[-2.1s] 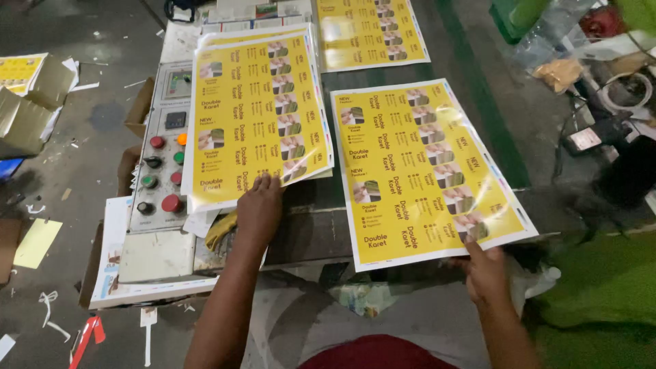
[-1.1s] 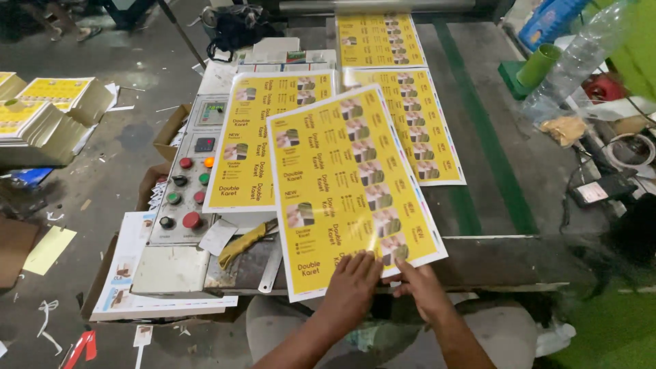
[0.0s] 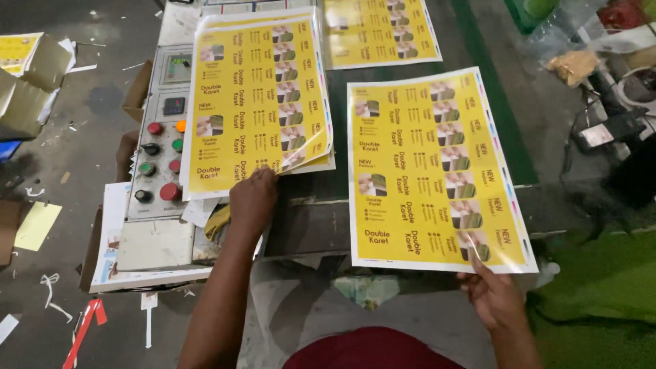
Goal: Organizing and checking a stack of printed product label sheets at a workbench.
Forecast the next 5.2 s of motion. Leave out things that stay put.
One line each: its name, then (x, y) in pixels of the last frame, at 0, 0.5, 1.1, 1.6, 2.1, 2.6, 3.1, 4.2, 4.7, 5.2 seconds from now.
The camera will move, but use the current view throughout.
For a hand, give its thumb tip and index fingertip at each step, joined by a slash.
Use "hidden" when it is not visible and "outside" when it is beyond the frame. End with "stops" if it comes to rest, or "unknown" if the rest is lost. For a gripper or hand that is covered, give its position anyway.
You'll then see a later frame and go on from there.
yellow label sheet: (430, 169) (396, 122) (377, 30) (377, 30) (377, 30) (377, 30) (377, 30) hidden hidden hidden
yellow label sheet: (256, 103) (261, 106) (309, 148) (402, 182) (421, 193) (404, 131) (384, 34) stops
yellow label sheet: hidden hidden (221, 76) (221, 76) (251, 105) (271, 107) (340, 161) (417, 193) (381, 50) (381, 50)
yellow label sheet: hidden hidden hidden hidden hidden hidden (230, 68) (254, 115) (260, 115) (324, 176)
left hand: (272, 180)/(269, 180) (276, 182)/(271, 184) (350, 238)/(351, 219) (292, 183)/(269, 157) (264, 189)/(264, 183) (267, 188)/(267, 175) (348, 248)/(352, 217) (266, 193)/(260, 191) (261, 199)/(261, 190) (367, 262)/(369, 238)
right hand: (477, 261)/(476, 248) (441, 182)/(441, 178) (384, 247)/(381, 224) (472, 258)/(469, 247) (477, 276)/(471, 271) (440, 201)/(441, 197) (379, 250)/(376, 228) (467, 281)/(461, 275) (447, 232)/(447, 221) (395, 243)/(389, 235)

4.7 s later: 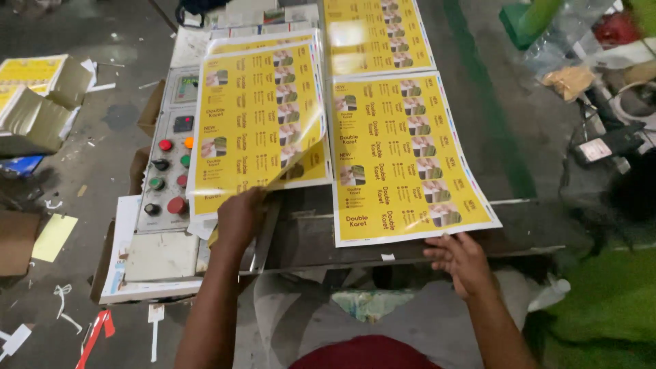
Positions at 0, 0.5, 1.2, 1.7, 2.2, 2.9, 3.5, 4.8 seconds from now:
yellow label sheet: (261, 125) (321, 183) (419, 214) (411, 199) (401, 174) outside stops
yellow label sheet: hidden (236, 92) (251, 130) (253, 119) (254, 134) (288, 181) (410, 206) (329, 76)
yellow label sheet: hidden hidden hidden hidden hidden (208, 99) (208, 99) (228, 123)
left hand: (263, 206)/(263, 198) (366, 268)/(367, 243) (267, 212)/(260, 194) (256, 203)/(250, 195) (256, 210)/(251, 210) (364, 278)/(365, 251) (283, 205)/(254, 176) (259, 199)/(255, 204)
right hand: (447, 238)/(446, 227) (394, 248)/(389, 241) (498, 294)/(497, 283) (484, 289)/(481, 285) (454, 241)/(451, 242) (384, 260)/(379, 254) (493, 282)/(491, 273) (441, 235)/(430, 237)

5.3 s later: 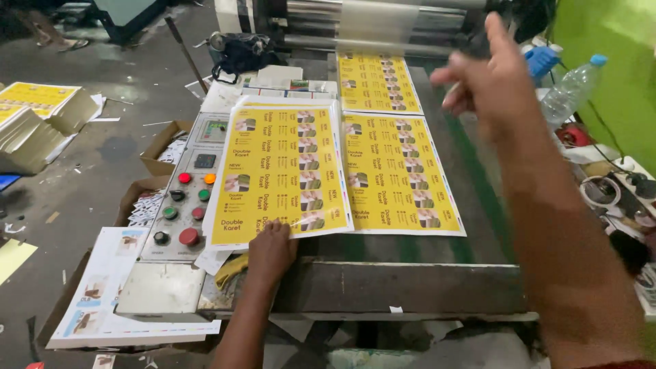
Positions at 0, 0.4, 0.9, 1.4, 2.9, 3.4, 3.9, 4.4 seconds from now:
yellow label sheet: (280, 171) (275, 172) (364, 212) (441, 236) (398, 123) (432, 51) stops
yellow label sheet: hidden hidden (256, 135) (256, 135) (308, 146) (345, 138) (429, 186) (419, 164)
yellow label sheet: hidden hidden hidden hidden hidden (251, 149) (251, 149) (300, 157)
left hand: (292, 239)/(283, 233) (284, 236)/(282, 230) (351, 304)/(357, 276) (324, 234)/(326, 213) (298, 226)/(298, 223) (337, 241)/(343, 217) (332, 237)/(315, 213) (308, 229)/(307, 222)
right hand: (459, 56)/(495, 17) (491, 50)/(480, 15) (374, 306)/(368, 290) (481, 327)/(483, 307) (415, 172)/(417, 172) (374, 252)/(366, 235) (464, 277)/(463, 271) (431, 240)/(434, 237)

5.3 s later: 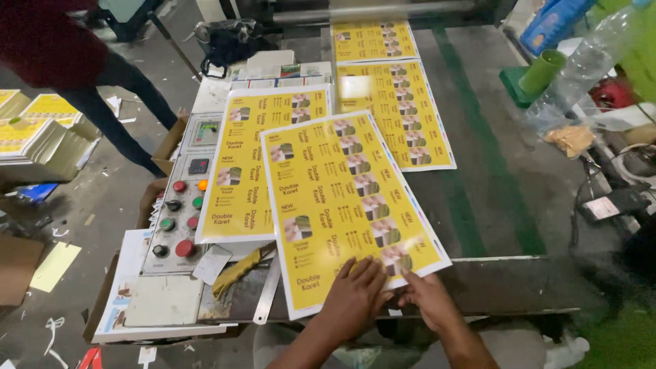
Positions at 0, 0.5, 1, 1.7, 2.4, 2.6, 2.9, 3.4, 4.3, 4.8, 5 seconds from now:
yellow label sheet: (343, 210) (426, 213) (411, 184) (404, 98) (404, 98) (404, 98) (404, 98) (404, 98) (404, 98) hidden hidden
yellow label sheet: (244, 159) (244, 159) (286, 158) (348, 217) (439, 229) (438, 230) (434, 216) (413, 111) stops
yellow label sheet: hidden hidden hidden (265, 131) (285, 163) (287, 168) (300, 174) (313, 179) (436, 225) (456, 219) (456, 213)
yellow label sheet: hidden hidden hidden hidden hidden (291, 96) (291, 96) (291, 96) (291, 96) (289, 166) (292, 174)
left hand: (389, 294)/(383, 274) (314, 246)/(297, 220) (305, 237)/(303, 227) (398, 308)/(396, 284) (298, 249)/(294, 228) (282, 232)/(282, 224) (295, 238)/(292, 231) (311, 260)/(313, 243) (314, 252)/(289, 219) (280, 226)/(278, 220) (291, 236)/(286, 231)
right hand: (407, 273)/(400, 266) (482, 293)/(475, 291) (457, 253)/(457, 247) (407, 287)/(399, 279) (506, 315)/(500, 309) (500, 323)/(493, 322) (481, 306)/(474, 305) (458, 272)/(463, 256) (493, 316)/(488, 309) (496, 333)/(490, 325) (483, 327)/(478, 321)

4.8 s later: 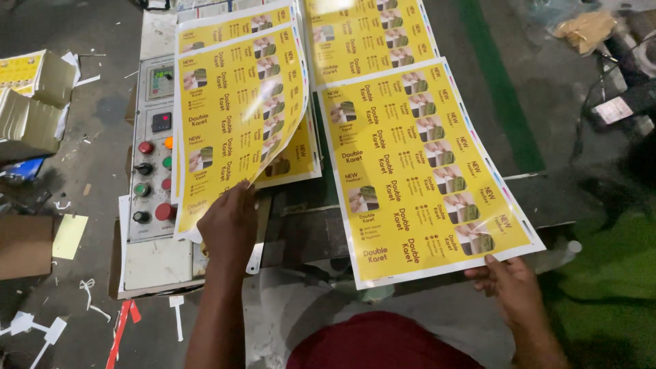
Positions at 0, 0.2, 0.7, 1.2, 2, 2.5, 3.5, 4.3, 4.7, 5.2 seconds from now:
yellow label sheet: (418, 172) (410, 170) (362, 58) (362, 58) (362, 58) (362, 58) (362, 58) (362, 58) hidden hidden
yellow label sheet: (241, 123) (244, 133) (248, 146) (328, 173) (418, 191) (411, 176) outside stops
yellow label sheet: (226, 31) (226, 31) (226, 31) (226, 31) (237, 117) (240, 128) (296, 171) (423, 182) (405, 175) (357, 30)
yellow label sheet: hidden hidden hidden hidden hidden (223, 34) (223, 34) (236, 121) (234, 131) (234, 151)
left hand: (248, 191)/(245, 186) (261, 200)/(256, 196) (278, 216)/(281, 206) (375, 255)/(367, 228) (261, 206)/(259, 201) (249, 204)/(246, 200) (357, 257)/(355, 245) (277, 205)/(268, 189) (256, 200)/(253, 196) (281, 224)/(277, 213)
right hand: (490, 260)/(485, 252) (477, 256)/(473, 250) (453, 213)/(457, 200) (420, 242)/(414, 233) (509, 260)/(505, 252) (493, 252)/(490, 242) (390, 248)/(380, 235) (502, 261)/(496, 254) (485, 262)/(475, 259) (456, 226)/(458, 210)

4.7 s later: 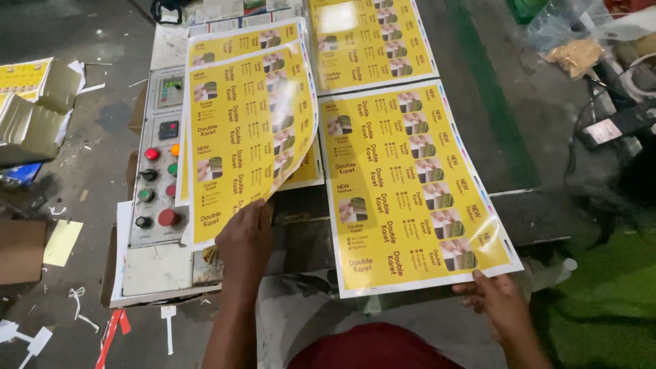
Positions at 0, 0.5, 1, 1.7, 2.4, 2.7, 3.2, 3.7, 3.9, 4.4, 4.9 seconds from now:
yellow label sheet: (408, 187) (368, 51) (368, 51) (368, 51) (368, 51) (368, 51) (368, 51) hidden hidden hidden hidden
yellow label sheet: (251, 138) (253, 156) (346, 180) (424, 198) (403, 168) (401, 143) (385, 44) stops
yellow label sheet: (238, 46) (238, 46) (238, 46) (238, 46) (253, 146) (253, 140) (286, 168) (354, 190) (391, 187) (417, 192) (393, 154)
yellow label sheet: hidden hidden hidden hidden (254, 47) (254, 47) (254, 47) (254, 47) (254, 47) (245, 117) (261, 134)
left hand: (263, 207)/(259, 203) (285, 231)/(282, 220) (373, 261)/(367, 238) (265, 213)/(261, 198) (271, 226)/(269, 223) (270, 222)/(269, 220) (335, 255)/(337, 242) (299, 207)/(295, 187) (288, 195)/(261, 168) (249, 197)/(247, 187) (266, 210)/(264, 207)
right hand: (480, 276)/(471, 272) (453, 239)/(455, 224) (416, 250)/(409, 246) (490, 283)/(484, 275) (447, 268)/(439, 270) (434, 223)/(431, 218) (395, 255)/(387, 236) (444, 249)/(437, 246) (482, 257)/(475, 253) (490, 276)/(487, 271) (449, 233)/(447, 230)

